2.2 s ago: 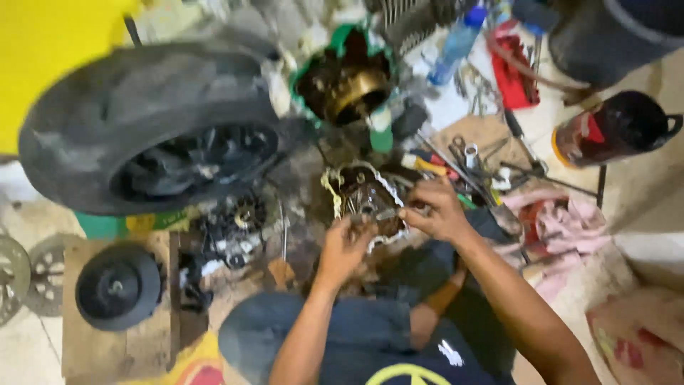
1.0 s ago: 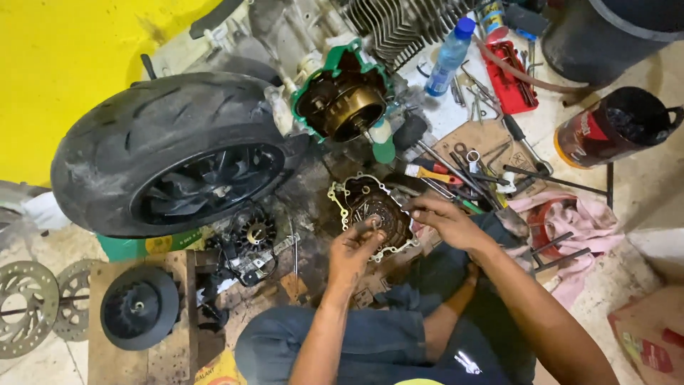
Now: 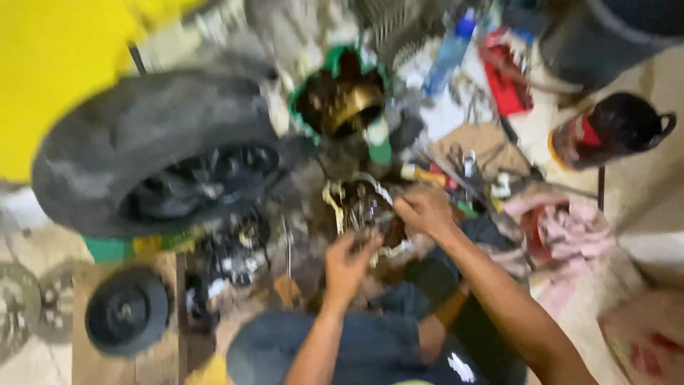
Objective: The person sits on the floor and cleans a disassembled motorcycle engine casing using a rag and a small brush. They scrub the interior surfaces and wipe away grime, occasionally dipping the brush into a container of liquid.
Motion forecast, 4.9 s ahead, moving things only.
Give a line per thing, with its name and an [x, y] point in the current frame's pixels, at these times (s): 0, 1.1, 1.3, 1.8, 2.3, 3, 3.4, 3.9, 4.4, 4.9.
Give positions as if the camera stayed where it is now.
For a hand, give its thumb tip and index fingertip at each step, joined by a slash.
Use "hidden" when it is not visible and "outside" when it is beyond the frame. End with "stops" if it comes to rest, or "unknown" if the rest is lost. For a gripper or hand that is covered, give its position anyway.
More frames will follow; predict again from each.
dirty cloth strip: [504, 257] [504, 257] [504, 257] [504, 257] [504, 257] [504, 257] [473, 254] [488, 245] [437, 255] [423, 268]
red-handled blade: [390, 215] [381, 215] [381, 222] [387, 217] [378, 208] [406, 224] [422, 233] stops
metal bolt: [372, 231] [363, 221] [364, 228] [357, 216] [358, 216] [354, 222] [358, 231] [369, 231] [409, 258] [410, 264]
left hand: [381, 239]/[377, 236] [377, 236]/[369, 226] [372, 236]/[367, 226] [359, 229]/[358, 214] [364, 229]/[366, 221] [357, 228]/[350, 213] [362, 231]/[357, 219] [380, 238]/[377, 228] [410, 263]/[408, 258] [409, 271]/[408, 267]
right hand: [397, 197]/[410, 214] [385, 198]/[400, 215] [389, 196]/[403, 216] [395, 201]/[405, 222] [391, 191]/[403, 207] [388, 214]/[403, 221] [463, 232]/[464, 216] [491, 255]/[493, 246] [435, 270]/[450, 271] [427, 270]/[422, 261]

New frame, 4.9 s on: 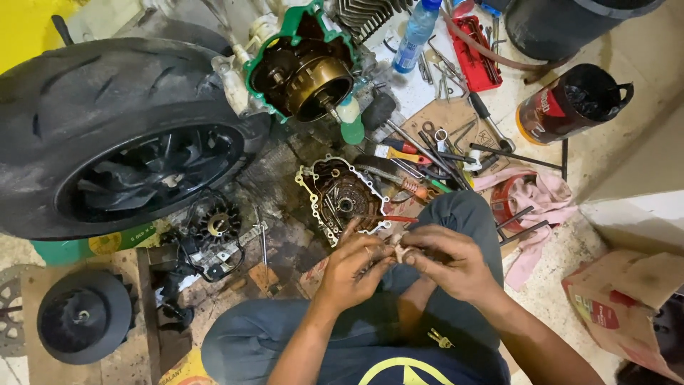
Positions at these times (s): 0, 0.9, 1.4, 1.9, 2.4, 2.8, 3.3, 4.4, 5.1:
dirty cloth strip: [406, 252] [395, 273] [404, 273] [394, 278] [394, 271] [386, 275] [479, 155] [466, 116] [464, 139]
metal bolt: [391, 250] [390, 245] [394, 247] [379, 252] [381, 252] [381, 245] [324, 214] hidden hidden
left hand: [391, 257]/[390, 253] [382, 258]/[387, 250] [385, 257]/[382, 246] [396, 270]/[384, 265] [391, 269]/[380, 248] [384, 251]/[379, 238] [334, 224]/[331, 213] [345, 209]/[334, 210] [349, 211]/[341, 212]
right hand: [409, 256]/[404, 246] [402, 258]/[413, 260] [411, 242]/[404, 239] [400, 261]/[384, 244] [401, 250]/[391, 257] [409, 238]/[398, 249] [497, 114]/[489, 130] [478, 75]/[483, 69] [509, 113]/[511, 119]

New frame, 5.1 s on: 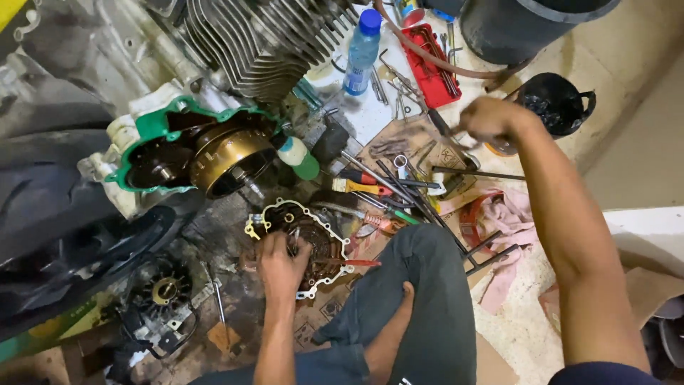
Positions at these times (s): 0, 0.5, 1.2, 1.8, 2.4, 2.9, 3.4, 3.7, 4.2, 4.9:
dirty cloth strip: [427, 139] [433, 161] [425, 216] [401, 274] stops
red-handled blade: [361, 262] [361, 262] [361, 262] hidden hidden [243, 226] [237, 194] [257, 212] [261, 216] [239, 225]
metal bolt: [296, 237] [282, 224] [262, 297] [333, 300] [214, 300] [126, 226] [201, 222] [211, 230] [221, 232] [233, 232]
left hand: [299, 242]/[290, 244] [290, 242]/[278, 227] [274, 311]/[268, 291] [338, 328]/[334, 288] [247, 316]/[233, 283] [141, 249]/[135, 234] [205, 233]/[204, 228] [210, 239]/[212, 230] [230, 242]/[225, 241] [248, 244]/[235, 236]
right hand: [457, 127]/[461, 131] [449, 209]/[454, 193] [460, 356]/[466, 335] [368, 293]/[366, 274] [322, 275]/[316, 265] [288, 227]/[271, 218] [261, 192]/[279, 188] [272, 204]/[290, 197] [270, 204]/[296, 197] [251, 211]/[287, 205]

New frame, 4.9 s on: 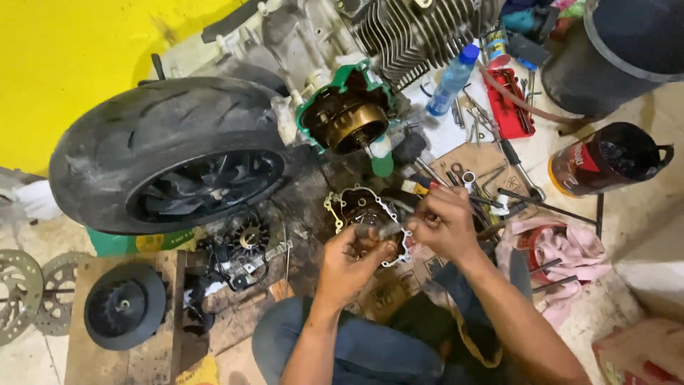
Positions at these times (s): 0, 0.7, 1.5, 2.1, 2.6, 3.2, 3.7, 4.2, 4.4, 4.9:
red-handled blade: [398, 228] [416, 207] [407, 230] [424, 211] [391, 218] [391, 224] [407, 241] [425, 258] stops
metal bolt: [376, 235] [383, 242] [373, 235] [375, 225] [372, 230] [374, 231] [361, 223] [365, 210] [367, 209] [383, 213]
left hand: [387, 247]/[376, 239] [387, 243]/[380, 238] [378, 242]/[377, 243] [380, 234]/[375, 232] [387, 237]/[389, 232] [382, 237]/[391, 235] [357, 225]/[354, 217] [368, 225]/[369, 217] [371, 229]/[372, 217] [384, 230]/[389, 228]
right hand: [403, 221]/[423, 224] [411, 215]/[431, 216] [414, 223]/[434, 219] [432, 205]/[437, 212] [393, 208]/[418, 214] [394, 209]/[418, 213] [399, 248]/[405, 247] [424, 227]/[433, 221] [434, 222]/[445, 213] [446, 235]/[451, 238]

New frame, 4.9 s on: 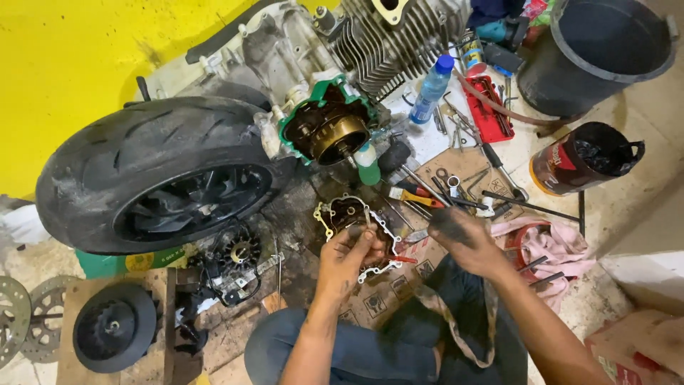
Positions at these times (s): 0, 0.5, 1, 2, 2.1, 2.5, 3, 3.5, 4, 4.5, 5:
orange-handled wire brush: [422, 233] [411, 236] [404, 225] [408, 233] [399, 229] [403, 222] [422, 205] [411, 223] [423, 214] [419, 233] [415, 231]
metal bolt: [368, 217] [368, 235] [366, 238] [365, 236] [361, 237] [363, 233] [366, 226] [365, 222] [358, 220] [362, 234] [357, 236]
left hand: [369, 234]/[374, 231] [379, 243]/[382, 239] [376, 248]/[384, 248] [371, 239]/[381, 248] [370, 239]/[381, 248] [368, 239]/[381, 247] [363, 240]/[379, 249] [363, 237]/[375, 246] [359, 241]/[370, 241] [358, 249]/[375, 251] [353, 250]/[370, 252]
right hand: [429, 235]/[435, 238] [412, 232]/[416, 234] [412, 219]/[422, 220] [402, 224]/[404, 228] [405, 225]/[407, 224] [410, 223]/[413, 217] [423, 217]/[428, 208] [419, 222]/[424, 216] [423, 222]/[429, 214] [432, 228]/[439, 214] [421, 231]/[427, 220]

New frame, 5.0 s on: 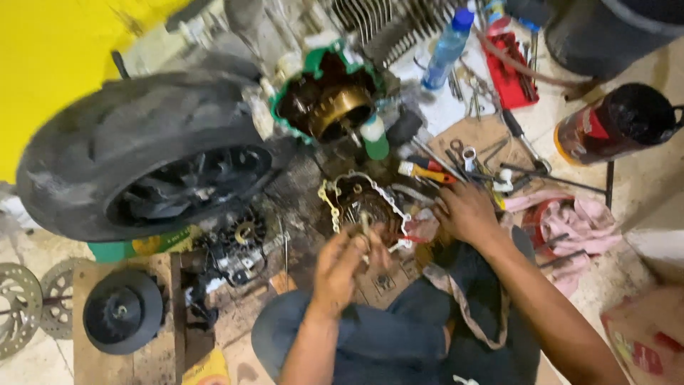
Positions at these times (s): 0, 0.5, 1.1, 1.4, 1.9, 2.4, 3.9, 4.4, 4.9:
dirty cloth strip: [464, 308] [464, 308] [442, 229] [419, 227] [427, 232] [434, 238] [425, 225] [412, 231] [452, 223]
orange-handled wire brush: [430, 212] [448, 221] [448, 221] [448, 221] [448, 221] [448, 221] [448, 221] [448, 221] hidden
metal bolt: [366, 225] [355, 220] [398, 239] [405, 242] [414, 251] [415, 248] [414, 228] [414, 228] hidden
left hand: [361, 239]/[380, 241] [355, 227]/[354, 223] [394, 245]/[395, 237] [398, 247]/[401, 242] [409, 257]/[415, 251] [412, 253]/[415, 253] [411, 249]/[421, 246] [407, 244]/[414, 248] [423, 254]/[428, 246]
right hand: [436, 210]/[442, 197] [450, 272]/[456, 244] [443, 235]/[443, 226] [434, 247]/[423, 238] [447, 259]/[433, 255] [447, 249]/[446, 247] [436, 215]/[421, 219] [416, 241]/[409, 236] [473, 222]/[464, 219]

